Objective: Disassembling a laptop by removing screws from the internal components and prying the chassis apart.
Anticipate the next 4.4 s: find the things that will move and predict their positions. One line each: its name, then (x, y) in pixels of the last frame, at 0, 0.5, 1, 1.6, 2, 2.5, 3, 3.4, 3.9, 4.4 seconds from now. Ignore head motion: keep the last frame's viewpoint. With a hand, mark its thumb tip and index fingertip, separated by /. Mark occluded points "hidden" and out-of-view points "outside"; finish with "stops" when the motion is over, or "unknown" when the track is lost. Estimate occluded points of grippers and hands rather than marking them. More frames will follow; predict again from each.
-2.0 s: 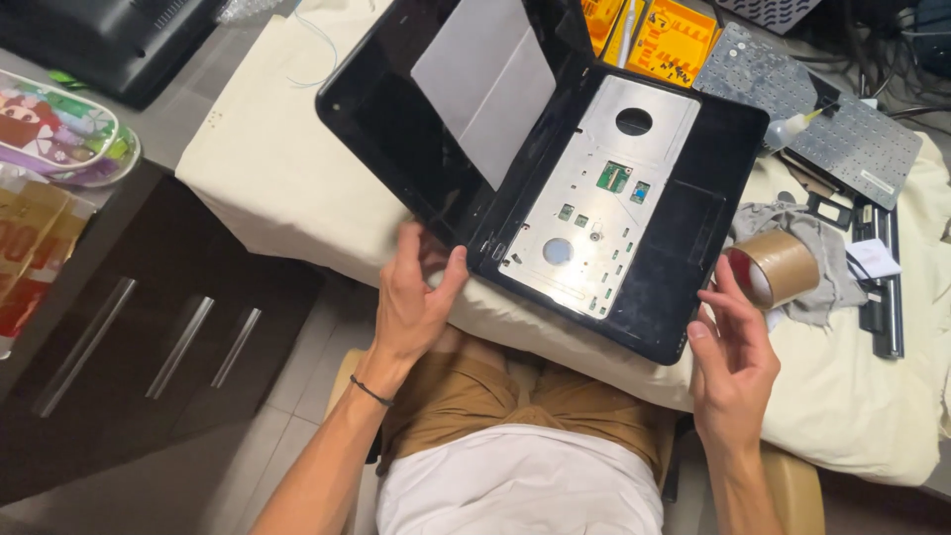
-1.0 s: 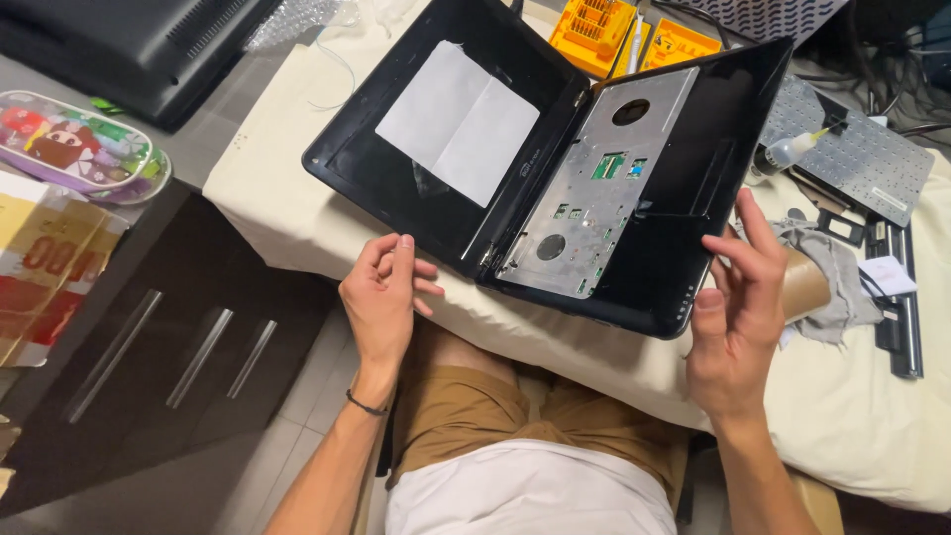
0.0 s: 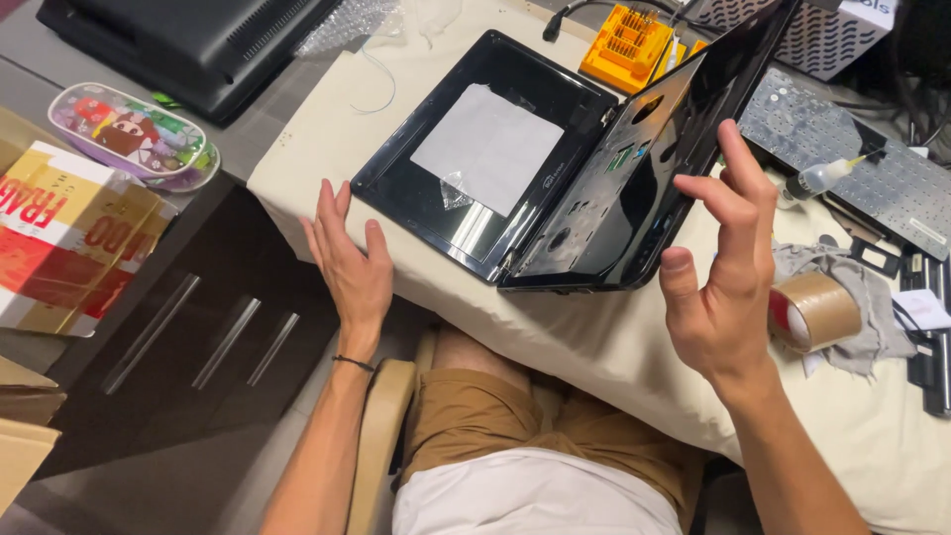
black laptop: (580, 175) (567, 167) (548, 164) (521, 156) (526, 152) (528, 142) (525, 137) (524, 138) stops
yellow and black flat-tipped pry tool: hidden (773, 226) (773, 226) (773, 226) (773, 226) (773, 226) (773, 226) (773, 226) (783, 216) (792, 207)
left hand: (367, 226)/(328, 182) (371, 228)/(338, 185) (371, 230)/(342, 188) (369, 231)/(343, 188) (369, 230)/(347, 189) (422, 238)/(415, 210) (499, 277)/(487, 273) (502, 277)/(489, 274) (498, 276)/(487, 271) (503, 278)/(491, 281)
right hand: (677, 254)/(680, 183) (633, 215)/(644, 146) (548, 157)/(566, 106) (463, 119)/(498, 71) (432, 110)/(475, 60) (467, 127)/(490, 61) (530, 295)/(526, 285) (533, 289)/(527, 282) (744, 235)/(757, 229) (785, 227)/(796, 217)

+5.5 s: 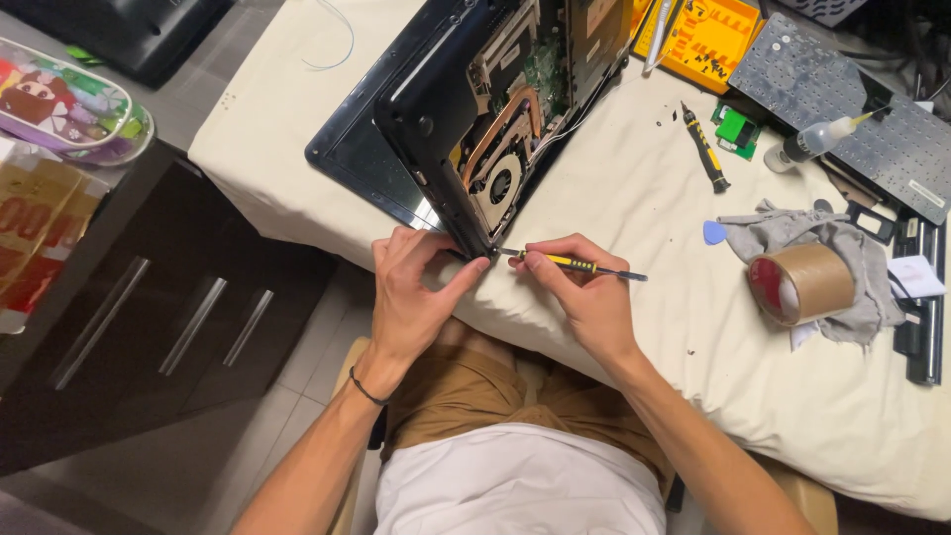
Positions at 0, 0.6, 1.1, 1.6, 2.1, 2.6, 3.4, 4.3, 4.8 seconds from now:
black laptop: (493, 111) (488, 114) (491, 114) (491, 113) (474, 98) (479, 98) stops
yellow and black flat-tipped pry tool: (571, 263) (568, 251) (559, 218) (540, 208) (541, 230) (568, 220) (553, 206) (565, 207) (557, 212)
left hand: (489, 263)/(463, 255) (494, 269)/(462, 255) (498, 265)/(458, 253) (495, 266)/(458, 253) (485, 252)/(445, 239) stops
right hand: (524, 259)/(522, 245) (514, 249)/(514, 242) (508, 242)/(507, 239) (496, 241)/(506, 239) (496, 253)/(507, 249) (506, 222)/(506, 227) (493, 226)/(496, 229) (506, 213)/(508, 224) (499, 221)/(500, 232)

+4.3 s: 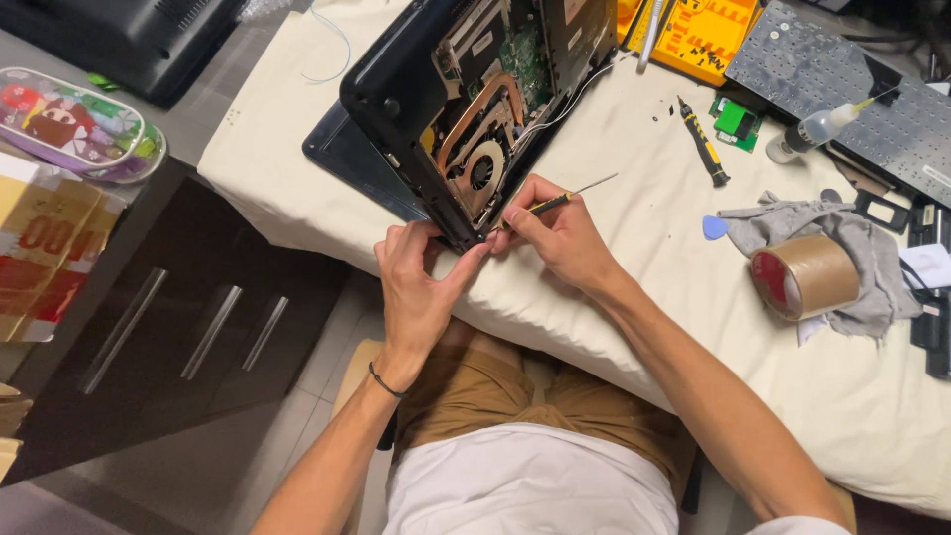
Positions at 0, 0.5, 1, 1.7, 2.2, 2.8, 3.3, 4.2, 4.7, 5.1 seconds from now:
black laptop: (471, 101) (472, 105) (466, 103) (431, 121) (427, 131) (431, 133) (448, 123) (475, 106) stops
yellow and black flat-tipped pry tool: (551, 204) (542, 210) (552, 199) (570, 228) (548, 256) (546, 266) (537, 262) (524, 251) stops
right hand: (500, 212)/(503, 224) (493, 221)/(496, 232) (510, 211)/(513, 228) (533, 232)/(531, 227) (522, 256)/(510, 242) (523, 264)/(511, 249) (515, 246)/(503, 236) (484, 247)/(502, 233) stops

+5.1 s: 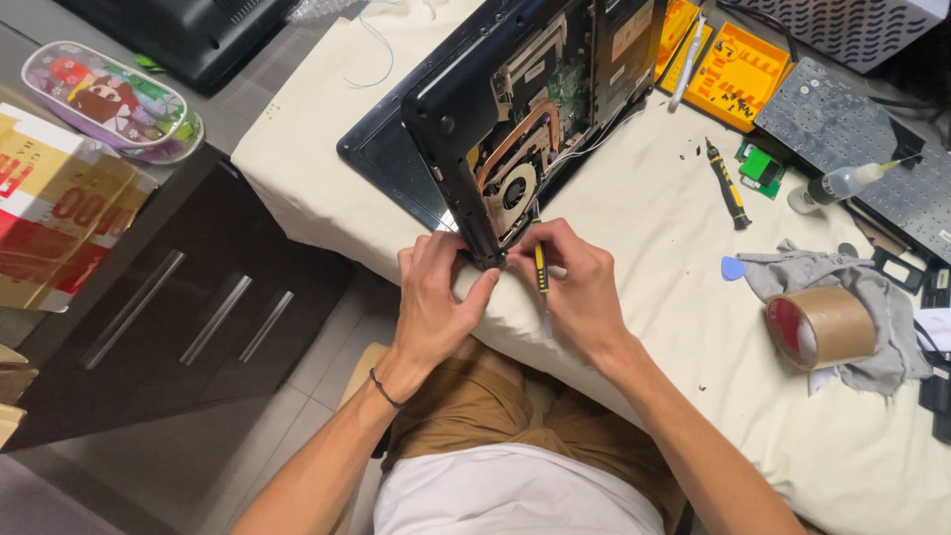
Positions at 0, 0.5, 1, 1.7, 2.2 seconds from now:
black laptop: (516, 119) (516, 120) (514, 113) (513, 114) (519, 98)
yellow and black flat-tipped pry tool: (541, 267) (540, 259) (562, 254) (691, 251) (696, 256)
right hand: (509, 257)/(523, 249) (508, 255)/(529, 241) (542, 244)/(554, 234) (699, 251)/(688, 226) (684, 104)/(700, 70)

